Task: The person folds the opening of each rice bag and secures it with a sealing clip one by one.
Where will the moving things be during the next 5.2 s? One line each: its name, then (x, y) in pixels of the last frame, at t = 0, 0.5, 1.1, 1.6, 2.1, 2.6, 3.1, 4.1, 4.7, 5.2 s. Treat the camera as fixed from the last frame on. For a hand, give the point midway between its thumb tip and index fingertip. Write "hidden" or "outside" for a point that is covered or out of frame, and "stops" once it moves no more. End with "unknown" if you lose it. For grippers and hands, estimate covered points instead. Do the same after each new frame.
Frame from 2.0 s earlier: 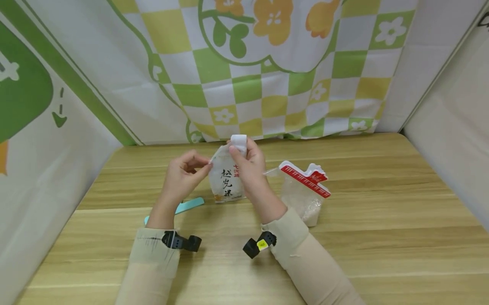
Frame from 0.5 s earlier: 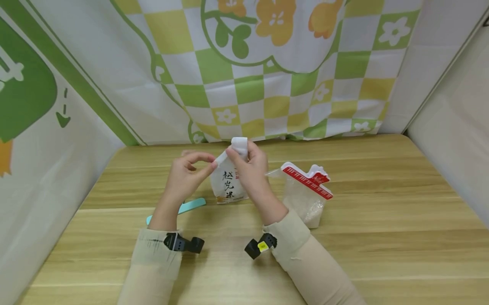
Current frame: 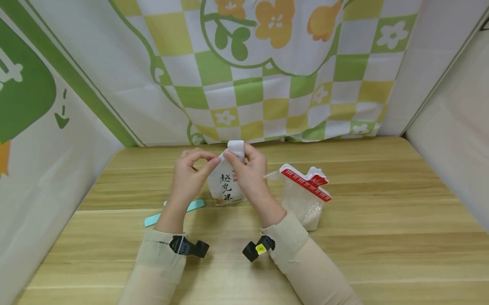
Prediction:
teal sealing clip: (189, 207) (189, 207) (189, 207) (189, 207) (189, 207) (189, 207) (189, 207) (172, 212) (170, 213) (168, 214)
left hand: (213, 158) (216, 160) (210, 166) (209, 167) (209, 167) (185, 177) (172, 189) (171, 203) (170, 202) (165, 203)

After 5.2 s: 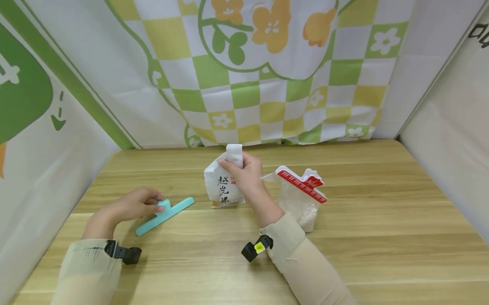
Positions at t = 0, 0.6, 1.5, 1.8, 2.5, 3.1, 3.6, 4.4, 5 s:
teal sealing clip: (165, 214) (160, 209) (168, 190) (174, 188) (182, 187) (187, 184) (193, 183) (197, 178) (201, 175)
left hand: (162, 205) (156, 199) (158, 184) (163, 184) (169, 180) (175, 177) (181, 176) (185, 172) (188, 168)

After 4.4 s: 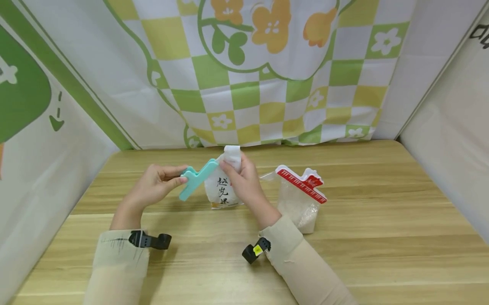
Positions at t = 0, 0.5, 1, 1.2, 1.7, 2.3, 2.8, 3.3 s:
teal sealing clip: (196, 179) (200, 176) (203, 173) (203, 172) (210, 166) (212, 165) (214, 164) (214, 161)
left hand: (184, 173) (187, 169) (190, 166) (192, 165) (197, 159) (199, 157) (201, 155) (206, 163)

